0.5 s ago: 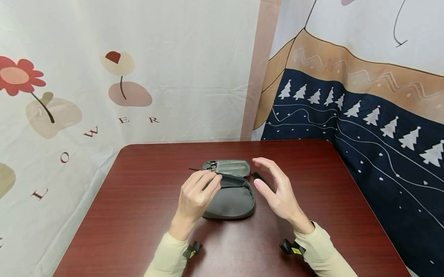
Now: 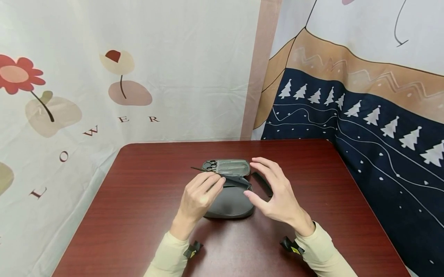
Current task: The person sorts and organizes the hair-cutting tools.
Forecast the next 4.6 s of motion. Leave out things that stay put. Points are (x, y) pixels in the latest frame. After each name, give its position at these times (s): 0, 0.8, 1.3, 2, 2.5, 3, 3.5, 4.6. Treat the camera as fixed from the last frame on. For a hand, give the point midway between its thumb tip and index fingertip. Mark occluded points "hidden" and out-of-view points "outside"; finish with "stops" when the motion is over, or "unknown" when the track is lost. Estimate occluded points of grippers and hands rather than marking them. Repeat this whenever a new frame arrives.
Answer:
right hand: (242, 178) (234, 188) (235, 187) (239, 184) (243, 180) stops

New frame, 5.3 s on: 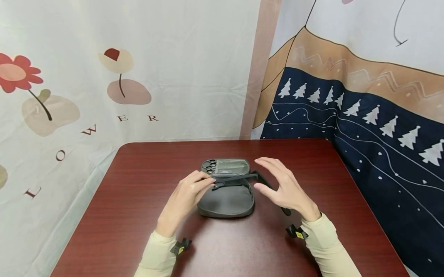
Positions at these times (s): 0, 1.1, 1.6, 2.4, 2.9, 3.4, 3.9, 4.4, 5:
black rat-tail comb: (225, 179) (218, 190) (221, 191) (224, 193) stops
left hand: (208, 186) (200, 192) (203, 193) (209, 195) stops
right hand: (250, 174) (247, 192) stops

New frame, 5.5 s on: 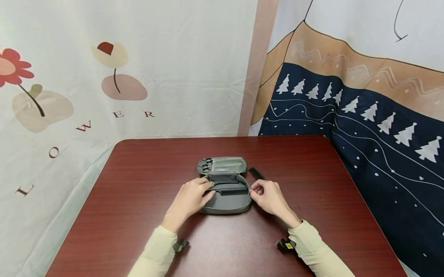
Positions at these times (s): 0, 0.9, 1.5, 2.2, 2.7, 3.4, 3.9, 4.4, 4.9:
left hand: (207, 189) (195, 196) stops
right hand: (245, 192) (245, 192) (245, 192) (244, 191) (253, 188) (269, 196) (275, 200) (279, 199) (280, 199)

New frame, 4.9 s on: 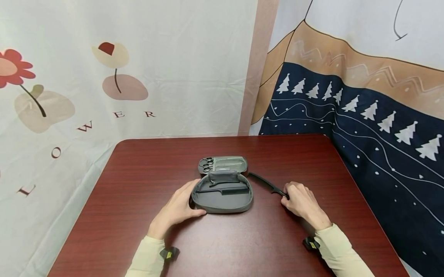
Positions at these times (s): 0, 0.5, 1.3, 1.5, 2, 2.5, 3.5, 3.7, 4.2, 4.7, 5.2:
wide black comb with handle: (271, 186) (276, 187) (274, 173) (269, 170) (253, 169) (241, 170) (239, 170) (238, 170) (236, 171) (235, 173) (234, 174)
right hand: (281, 199) (285, 200) (283, 182) (277, 177) (263, 175) (253, 176) (252, 175) (251, 175) (247, 177) (245, 179) (244, 180)

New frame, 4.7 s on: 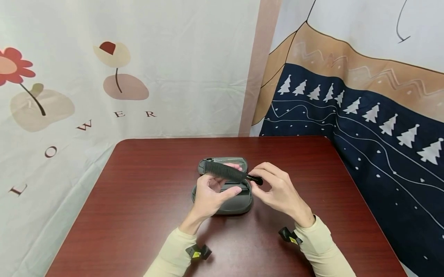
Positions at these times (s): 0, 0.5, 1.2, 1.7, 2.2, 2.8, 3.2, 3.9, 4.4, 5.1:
wide black comb with handle: (235, 175) (234, 176) (231, 176) (229, 175) (228, 177) (229, 179) (231, 182) (231, 186) stops
left hand: (233, 178) (231, 178) (228, 178) (226, 177) (227, 181) (219, 180) (215, 183) (218, 188) stops

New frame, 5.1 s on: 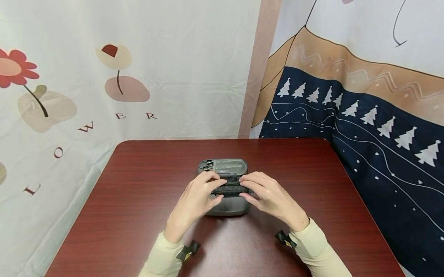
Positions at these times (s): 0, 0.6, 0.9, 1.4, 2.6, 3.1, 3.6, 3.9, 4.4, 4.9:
wide black comb with handle: (232, 187) (231, 185) (231, 181) (230, 178) (231, 178) (231, 178) (228, 179) (220, 183) (214, 191) (216, 194)
left hand: (218, 191) (219, 188) (220, 184) (211, 181) (205, 180) (206, 181) (202, 181) (196, 185) (190, 192) (192, 196)
right hand: (235, 191) (236, 190) (239, 187) (244, 182) (245, 183) (245, 181) (247, 176) (249, 174) (250, 180) (246, 186)

